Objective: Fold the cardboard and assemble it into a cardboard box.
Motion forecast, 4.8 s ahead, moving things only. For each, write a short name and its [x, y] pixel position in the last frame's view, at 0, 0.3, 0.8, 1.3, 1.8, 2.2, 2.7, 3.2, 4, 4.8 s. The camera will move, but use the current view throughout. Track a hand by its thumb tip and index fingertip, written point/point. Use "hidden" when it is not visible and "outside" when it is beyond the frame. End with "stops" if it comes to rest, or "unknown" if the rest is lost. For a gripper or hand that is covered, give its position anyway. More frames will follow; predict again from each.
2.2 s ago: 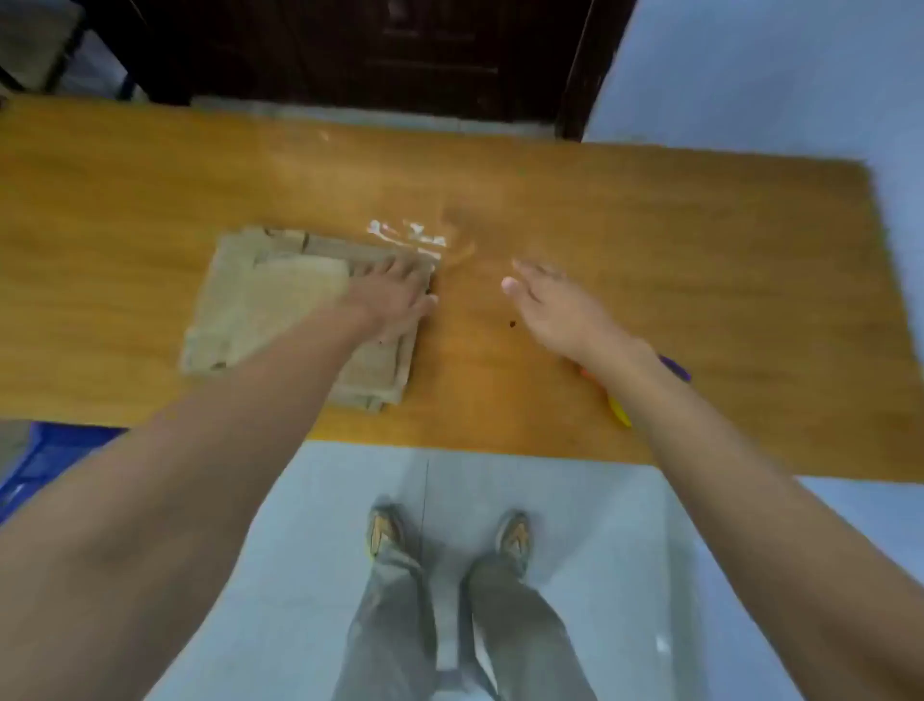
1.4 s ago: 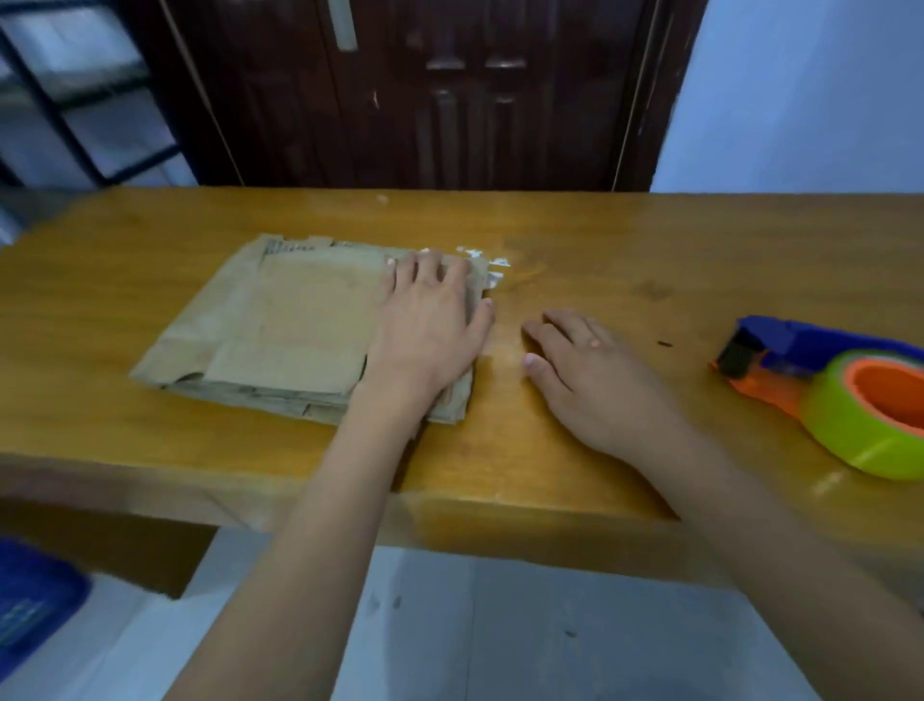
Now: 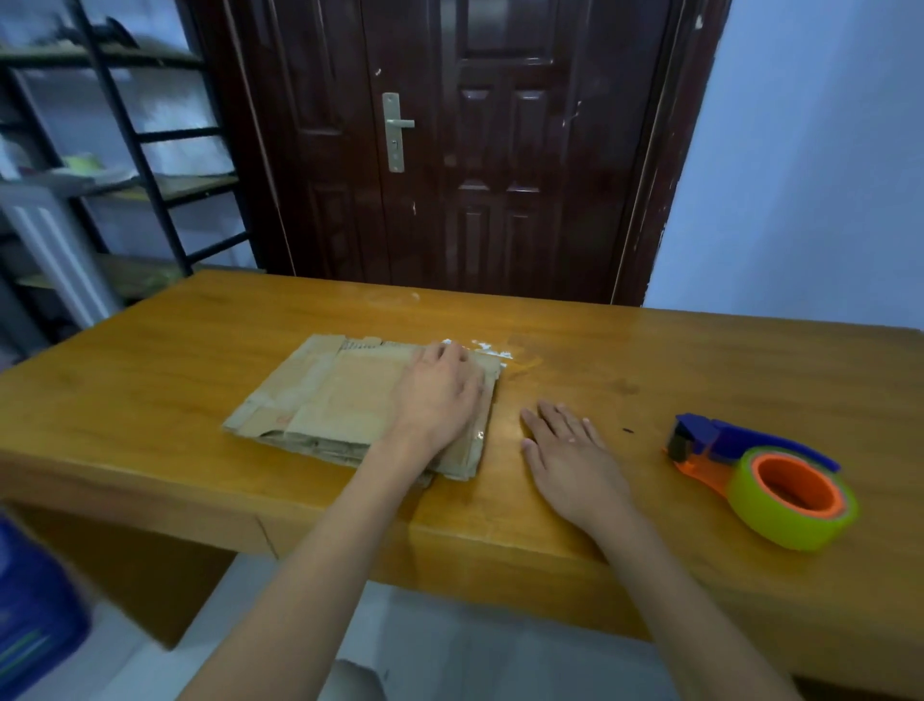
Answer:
small brown cardboard box: [387, 400] [414, 412] [452, 422] [453, 425] [465, 419] [487, 425] [496, 418] [517, 409] [563, 399] [566, 405]
left hand: [473, 371]/[465, 356] [466, 401]/[432, 372] [506, 403]/[458, 376] [490, 393]/[456, 379] [499, 395]/[463, 386] [518, 401]/[482, 392] [518, 393]/[488, 379] [600, 477]/[567, 397] [549, 387]/[522, 363] [521, 372]/[540, 379]
right hand: [527, 434]/[527, 404] [526, 438]/[527, 406] [533, 439]/[527, 408] [543, 428]/[526, 417] [554, 414]/[539, 433] [561, 421]/[564, 439] [571, 409]/[566, 422] [598, 410]/[590, 417] [638, 397]/[629, 369] [628, 391]/[597, 396]

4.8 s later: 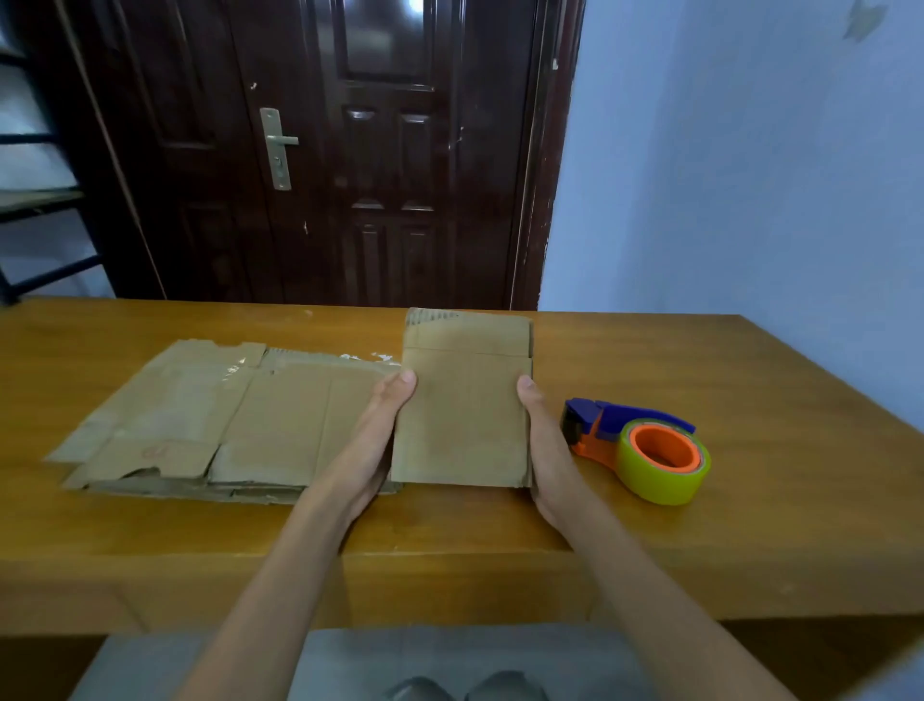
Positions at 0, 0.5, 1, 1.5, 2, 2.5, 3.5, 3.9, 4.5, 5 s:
small brown cardboard box: [463, 400] [458, 400] [478, 392] [456, 411] [494, 423] [491, 422] [488, 427] [488, 424] [499, 428] [496, 427]
left hand: [414, 370]/[436, 378] [391, 366]/[388, 345] [439, 449]/[444, 344] [426, 423]/[431, 368] [458, 367]/[432, 303] [425, 364]/[423, 328] [437, 359]/[456, 342] [452, 368]/[452, 302] [436, 331]/[473, 320] [478, 389]/[491, 348]
right hand: [518, 379]/[491, 388] [502, 360]/[484, 395] [540, 358]/[498, 447] [490, 456]/[513, 376] [522, 412]/[562, 317] [524, 395]/[546, 345] [528, 361]/[507, 340] [513, 370]/[510, 319] [523, 375]/[491, 344] [567, 347]/[506, 377]

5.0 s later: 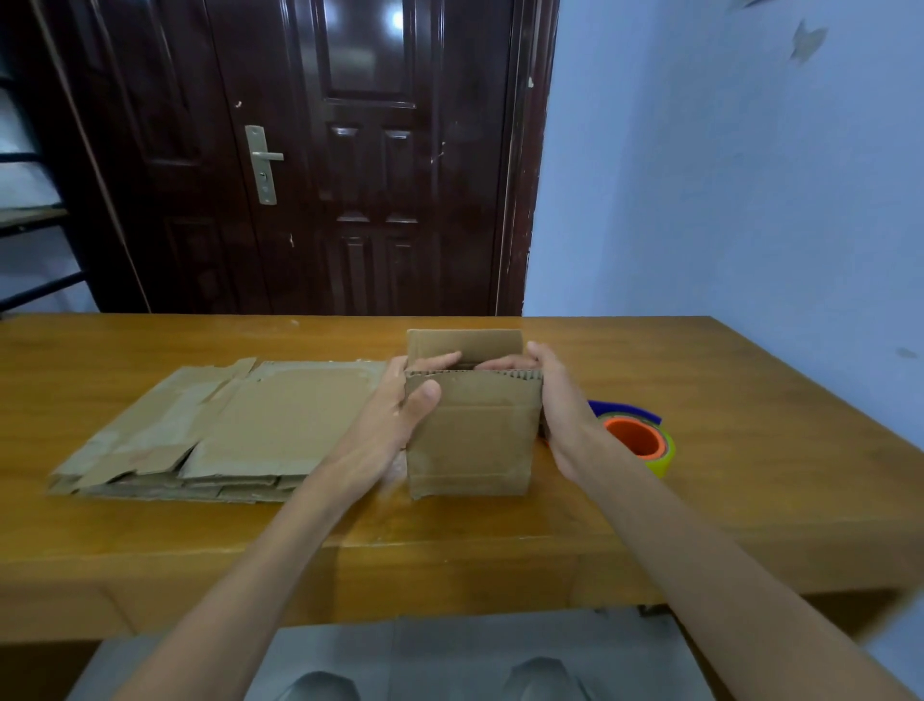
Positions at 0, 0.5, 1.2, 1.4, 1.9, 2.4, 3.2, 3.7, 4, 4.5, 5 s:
small brown cardboard box: [471, 419] [458, 425] [475, 430] [471, 433] [476, 423] [470, 370] [473, 381] [477, 392] [478, 413] [481, 428] [496, 448]
left hand: [447, 379]/[464, 346] [458, 428]/[437, 366] [473, 430]/[452, 372] [473, 433]/[448, 366] [470, 401]/[455, 354] [460, 352]/[406, 328] [440, 396]/[419, 389] [442, 425]/[442, 410] [459, 469]/[413, 413] [457, 493]/[427, 420] [480, 522]/[437, 444]
right hand: [537, 344]/[481, 374] [527, 365]/[486, 386] [533, 366]/[497, 383] [516, 377]/[491, 381] [526, 384]/[516, 384] [517, 328]/[488, 348] [522, 352]/[497, 353] [526, 357]/[502, 353] [528, 378]/[505, 374] [528, 391]/[506, 382] [552, 418]/[517, 409]

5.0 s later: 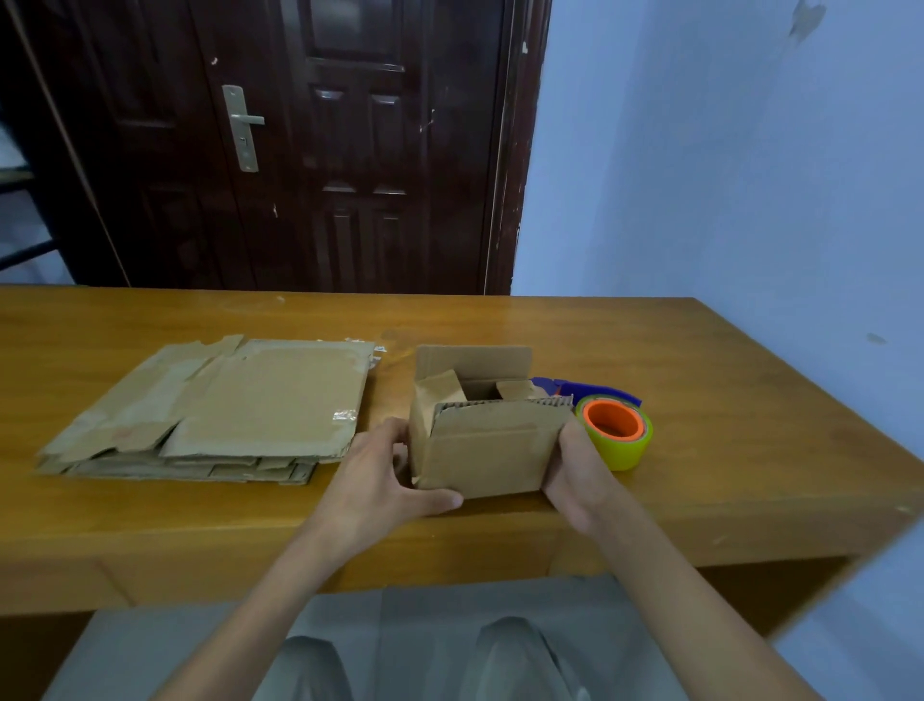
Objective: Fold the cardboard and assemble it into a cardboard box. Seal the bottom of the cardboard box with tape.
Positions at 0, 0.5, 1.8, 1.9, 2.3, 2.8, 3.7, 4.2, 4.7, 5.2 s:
small brown cardboard box: [484, 429] [478, 432] [450, 433] [449, 435] [445, 435] [448, 434] [455, 420] [455, 424] [486, 415] [510, 430]
blue and orange tape dispenser with yellow-green roll: [596, 419] [596, 419] [596, 419] [596, 419] [596, 419] [596, 419] [579, 417] [579, 390] [593, 385] [627, 380]
left hand: [467, 501]/[426, 425] [461, 496]/[424, 409] [417, 397]/[402, 371] [414, 399]/[389, 354] [409, 407]/[418, 407] [396, 409]/[414, 407] [421, 409]/[419, 396] [445, 417]/[428, 396] [539, 424]/[534, 378] [578, 406]/[567, 350]
right hand: [538, 401]/[505, 392] [516, 405]/[503, 383] [514, 382]/[485, 375] [483, 396]/[481, 368] [489, 399]/[472, 377] [497, 408]/[463, 400] [590, 411]/[586, 406] [589, 392]/[588, 390] [600, 389]/[594, 372] [653, 382]/[633, 359]

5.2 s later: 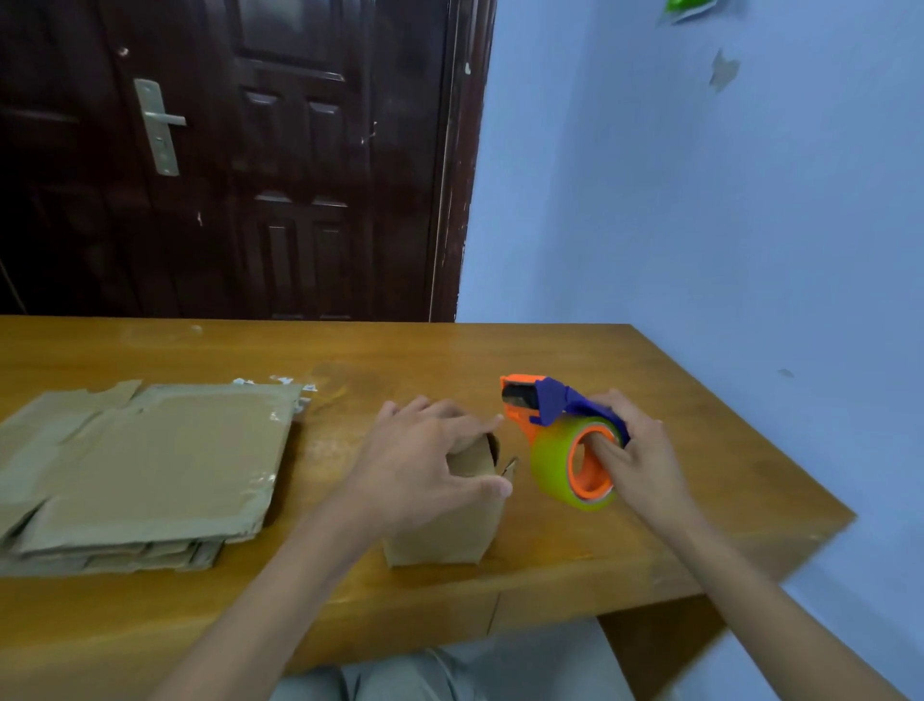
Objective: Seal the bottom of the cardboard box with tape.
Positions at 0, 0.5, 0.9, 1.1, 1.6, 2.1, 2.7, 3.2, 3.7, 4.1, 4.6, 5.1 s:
small brown cardboard box: [445, 499] [448, 500] [447, 502] [442, 503] [440, 498] [440, 501] [444, 500] [451, 494] [449, 493] [450, 495] [449, 497] [386, 487]
blue and orange tape dispenser with yellow-green roll: [564, 441] [561, 456] [558, 455] [546, 464] [536, 468] [532, 474] [533, 479] [529, 482] [531, 485] [536, 486] [548, 493] [458, 446]
left hand: [515, 473]/[505, 406] [509, 470]/[498, 426] [528, 469]/[492, 429] [518, 465]/[488, 436] [524, 486]/[493, 381] [503, 486]/[488, 435] [502, 502]/[484, 460] [499, 505]/[478, 456] [496, 505]/[483, 464] [494, 496]/[478, 469] [490, 494]/[477, 467] [381, 469]/[374, 419]
right hand: [591, 437]/[571, 414] [582, 454]/[571, 428] [598, 456]/[580, 421] [583, 469]/[565, 430] [563, 475]/[554, 420] [558, 482]/[557, 429] [558, 487]/[556, 436] [555, 493]/[556, 442] [554, 496]/[552, 444] [569, 500]/[559, 444] [590, 495]/[566, 445] [505, 426]/[469, 386]

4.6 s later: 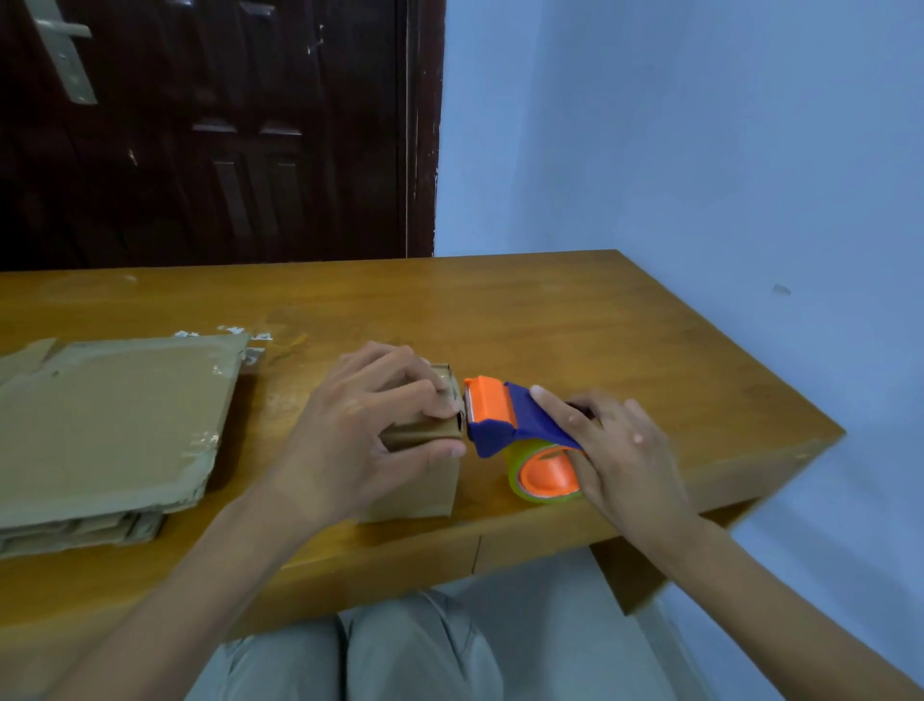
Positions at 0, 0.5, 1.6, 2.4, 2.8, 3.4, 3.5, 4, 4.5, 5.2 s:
small brown cardboard box: [411, 448] [333, 443] [290, 470] [309, 461] [310, 463] [315, 456] stops
blue and orange tape dispenser with yellow-green roll: [527, 434] [421, 390] [335, 392] [346, 380] [366, 380] [396, 380] [383, 387] [423, 379] [465, 387] [481, 404]
left hand: [458, 441]/[443, 412] [323, 422]/[314, 366] [266, 474]/[194, 390] [306, 480]/[255, 365] [303, 485]/[260, 368] [315, 477]/[298, 391] [314, 474]/[301, 402] [313, 474]/[304, 412] stops
right hand: [573, 433]/[545, 381] [475, 365]/[429, 321] [404, 389]/[302, 332] [427, 370]/[316, 320] unknown

